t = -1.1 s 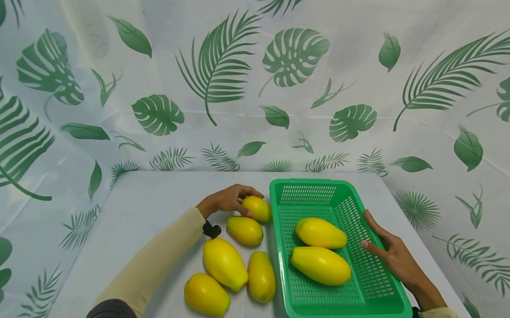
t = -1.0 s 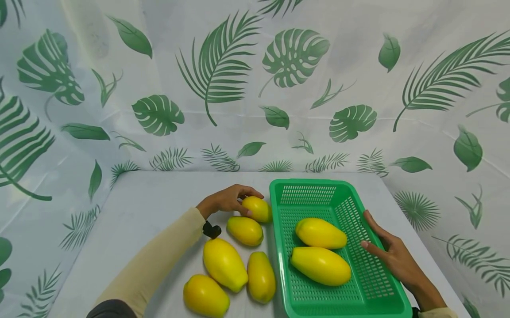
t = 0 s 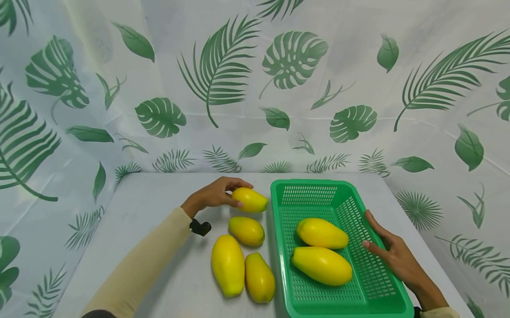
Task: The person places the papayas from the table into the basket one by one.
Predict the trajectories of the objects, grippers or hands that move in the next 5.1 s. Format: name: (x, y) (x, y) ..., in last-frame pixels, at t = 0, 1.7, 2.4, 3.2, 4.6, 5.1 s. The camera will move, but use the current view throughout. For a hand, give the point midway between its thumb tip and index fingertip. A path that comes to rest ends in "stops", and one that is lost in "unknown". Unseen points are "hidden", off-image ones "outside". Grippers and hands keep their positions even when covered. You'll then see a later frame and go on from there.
small yellow papaya: (249, 201) (263, 189) (277, 189) (289, 191) (300, 213) (300, 213)
left hand: (257, 196) (270, 184) (283, 184) (294, 185) (298, 189) (289, 187)

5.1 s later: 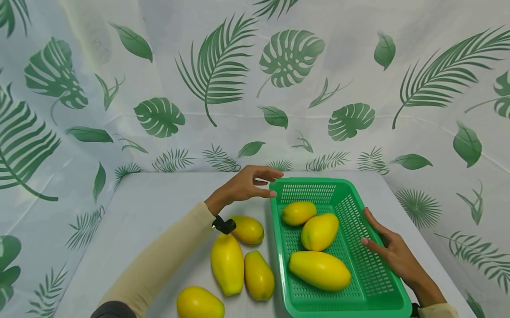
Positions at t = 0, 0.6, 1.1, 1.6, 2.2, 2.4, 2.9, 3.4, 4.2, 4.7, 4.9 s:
greenish-yellow oval papaya: (247, 230) (247, 230) (247, 230) (247, 230) (247, 230) (247, 230) (246, 230) (246, 230) (244, 213) (250, 206) (254, 205)
left hand: (288, 185) (277, 184) (265, 194) (260, 206) (257, 218) (257, 219) (258, 225) (259, 225) (256, 209) (261, 203) (266, 202)

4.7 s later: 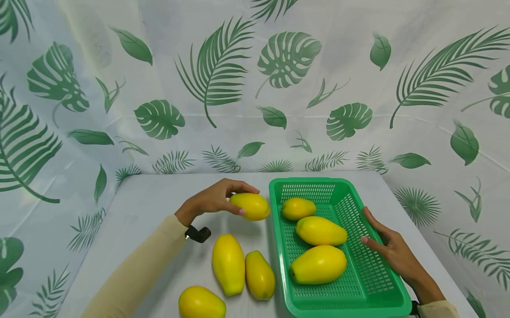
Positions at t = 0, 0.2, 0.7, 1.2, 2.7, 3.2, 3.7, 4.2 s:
greenish-yellow oval papaya: (249, 206) (254, 205) (266, 206) (276, 209) (294, 220) (295, 220) (294, 234) (294, 234)
left hand: (261, 203) (265, 202) (277, 202) (286, 206) (307, 219) (309, 219) (305, 213) (291, 208)

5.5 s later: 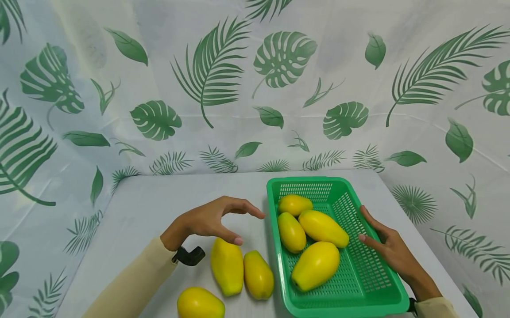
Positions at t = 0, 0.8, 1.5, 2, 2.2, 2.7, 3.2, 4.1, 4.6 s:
large bright yellow papaya: (227, 265) (227, 265) (228, 264) (228, 263) (228, 263) (224, 253) (227, 241) (250, 215) (266, 205)
left hand: (262, 227) (246, 244) (241, 255) (240, 256) (239, 256) (235, 246) (237, 234) (258, 210) (274, 201)

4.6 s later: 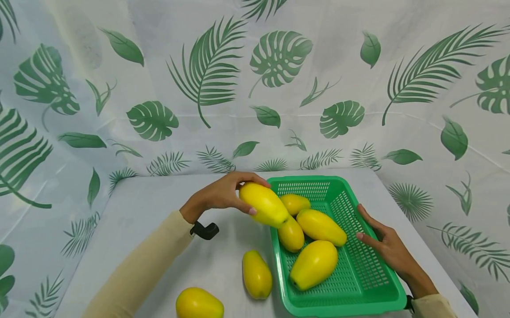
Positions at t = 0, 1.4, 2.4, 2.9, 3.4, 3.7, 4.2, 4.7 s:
large bright yellow papaya: (264, 204) (297, 192) (310, 189) (318, 191) (325, 193) (325, 194) (321, 201) (321, 201)
left hand: (272, 200) (306, 186) (319, 184) (326, 185) (333, 187) (334, 189) (331, 188) (318, 184)

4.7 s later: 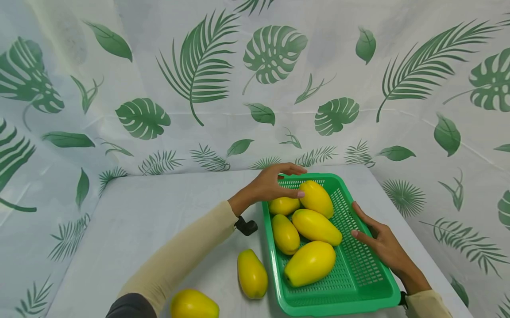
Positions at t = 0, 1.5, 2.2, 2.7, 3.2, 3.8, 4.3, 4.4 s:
left hand: (313, 183) (259, 225) (241, 252) (227, 278) (214, 291) (210, 300) stops

